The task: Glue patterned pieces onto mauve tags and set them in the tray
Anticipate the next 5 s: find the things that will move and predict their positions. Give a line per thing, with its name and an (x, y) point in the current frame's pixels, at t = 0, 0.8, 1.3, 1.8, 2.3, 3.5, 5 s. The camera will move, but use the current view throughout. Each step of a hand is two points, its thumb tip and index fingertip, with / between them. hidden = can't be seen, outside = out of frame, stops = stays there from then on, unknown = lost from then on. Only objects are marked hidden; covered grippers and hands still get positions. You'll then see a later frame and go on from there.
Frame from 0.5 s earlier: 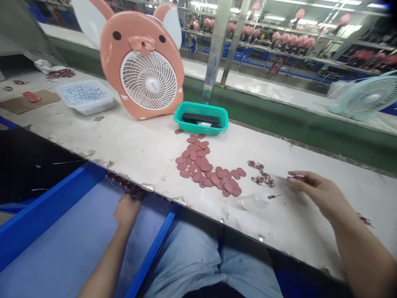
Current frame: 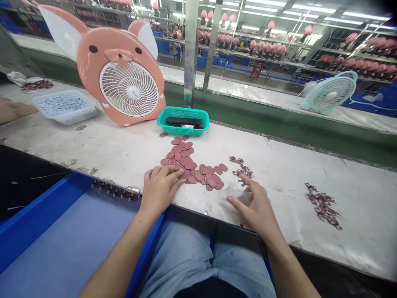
clear glue bottle: (239, 197) (227, 236) (256, 224) (272, 268) (267, 263) (270, 261) (237, 194)
mauve oval tag: hidden hidden (196, 234) (199, 236) (200, 238) (201, 241) (194, 225)
small patterned piece: (264, 175) (259, 191) (259, 191) (259, 191) (259, 191) (259, 191) (264, 189)
left hand: (183, 179)/(185, 172) (217, 254)/(218, 258) (193, 235)/(197, 225) (202, 239)/(201, 224) (199, 245)/(200, 227) (204, 246)/(202, 229) (197, 224)/(193, 214)
right hand: (228, 196)/(238, 179) (216, 264)/(216, 241) (249, 230)/(247, 211) (279, 293)/(256, 245) (273, 274)/(255, 237) (276, 273)/(260, 236) (266, 190)/(260, 189)

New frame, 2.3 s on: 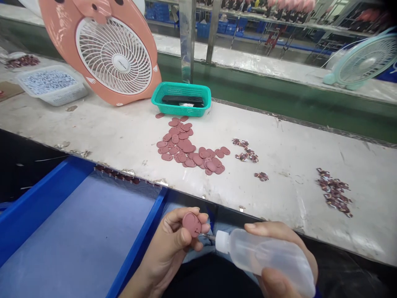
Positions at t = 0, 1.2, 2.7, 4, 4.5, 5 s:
clear glue bottle: (265, 257) (269, 255) (237, 180) stops
mauve oval tag: (192, 224) (192, 228) (188, 210) (209, 233) stops
small patterned piece: (261, 176) (261, 176) (268, 174) (219, 241) (217, 240) (215, 238)
left hand: (190, 232)/(193, 212) (193, 235)/(195, 215) (190, 210)/(188, 198) (209, 230)/(216, 229) (210, 229)/(213, 228) (211, 228)/(212, 227)
right hand: (272, 270)/(253, 227) (274, 270)/(259, 227) (270, 175)/(264, 174) (226, 241)/(216, 238) (224, 238)/(213, 238) (221, 237)/(213, 237)

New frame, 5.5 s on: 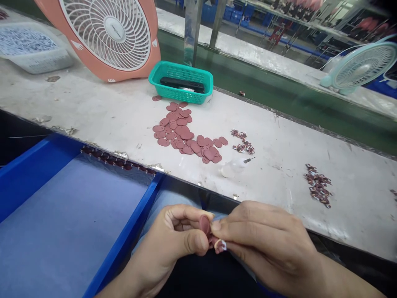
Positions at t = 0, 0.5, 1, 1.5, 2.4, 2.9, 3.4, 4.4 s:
mauve oval tag: (205, 227) (200, 217) (195, 213) (178, 188) (126, 174) (124, 172) (126, 173) hidden
small patterned piece: (218, 244) (206, 224) (203, 219) (169, 197) (124, 177) (122, 174) (123, 175) hidden
left hand: (217, 238)/(213, 234) (200, 215)/(204, 212) (188, 208)/(207, 203) (180, 198)/(175, 199) (132, 173)/(128, 172) (130, 172)/(125, 172) (131, 172)/(126, 172) (162, 142)/(156, 138)
right hand: (226, 240)/(212, 237) (213, 235)/(202, 215) (207, 225)/(200, 214) (180, 204)/(175, 192) (214, 206)/(210, 205) (219, 203)/(216, 201) (223, 203)/(218, 201) (221, 171)/(237, 154)

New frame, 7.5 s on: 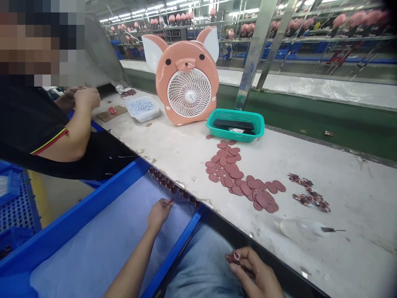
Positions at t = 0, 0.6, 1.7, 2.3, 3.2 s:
mauve oval tag: (170, 201) (212, 251) (216, 248) stops
small patterned piece: (234, 257) (221, 250) (225, 248) stops
left hand: (174, 203)/(172, 203) (206, 250)/(209, 254) (183, 209)/(181, 204) (184, 207)/(182, 201) (184, 199)/(180, 195)
right hand: (231, 261)/(230, 261) (216, 257)/(214, 253) (219, 250)/(219, 252) stops

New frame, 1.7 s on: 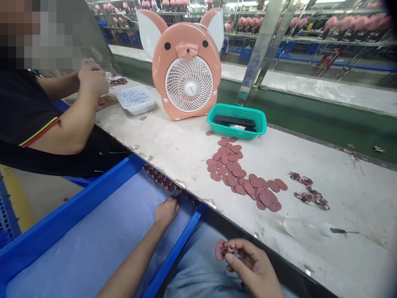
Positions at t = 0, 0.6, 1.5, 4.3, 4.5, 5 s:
small patterned piece: hidden hidden hidden (270, 120) (283, 120) (348, 196)
left hand: (181, 207)/(178, 202) (181, 205)/(179, 199) (181, 197)/(177, 193) unknown

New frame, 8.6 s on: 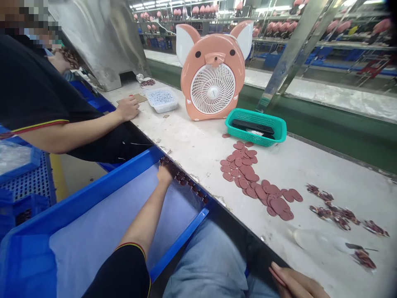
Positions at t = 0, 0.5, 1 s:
left hand: (176, 167)/(173, 163) (177, 168)/(173, 164) (210, 222)/(211, 213)

